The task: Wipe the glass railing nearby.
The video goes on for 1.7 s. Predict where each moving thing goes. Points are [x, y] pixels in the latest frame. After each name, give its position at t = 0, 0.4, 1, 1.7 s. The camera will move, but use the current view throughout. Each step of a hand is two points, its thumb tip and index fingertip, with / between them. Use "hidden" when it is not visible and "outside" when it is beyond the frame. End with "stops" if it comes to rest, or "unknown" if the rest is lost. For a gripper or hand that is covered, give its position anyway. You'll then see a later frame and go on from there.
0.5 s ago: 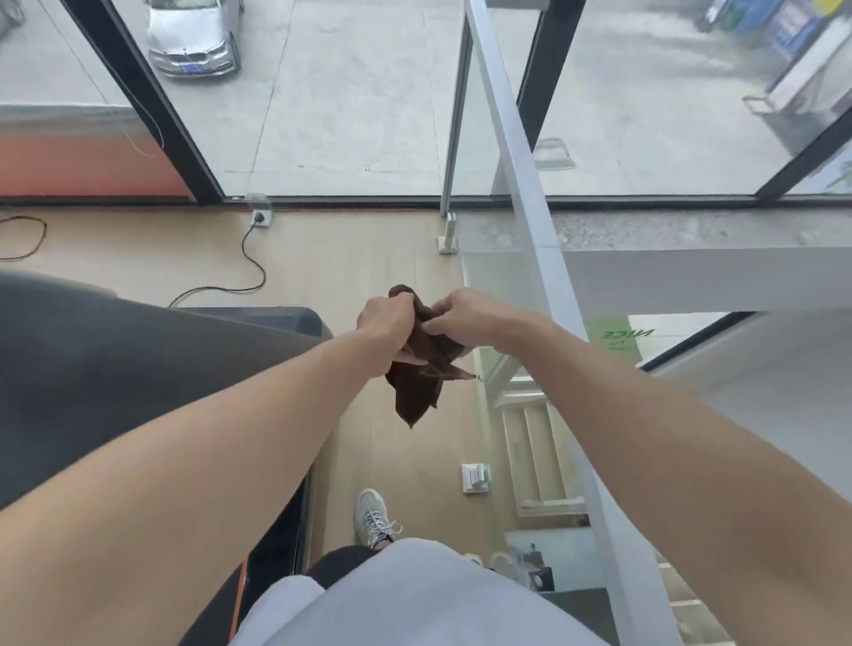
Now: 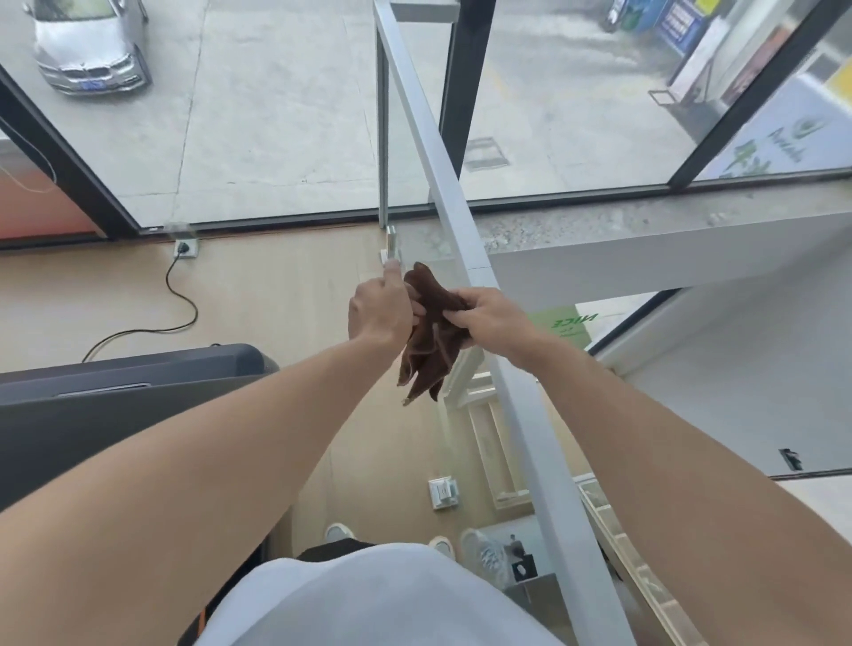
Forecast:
brown cleaning cloth: [430, 333] [522, 344] [490, 355] [462, 290]
left hand: [390, 263]/[421, 300] [467, 362]/[459, 346] [457, 377]/[449, 357] [400, 332]/[389, 317]
right hand: [449, 316]/[431, 314] [589, 337]/[577, 332] [502, 329]/[510, 309] [466, 297]/[495, 242]

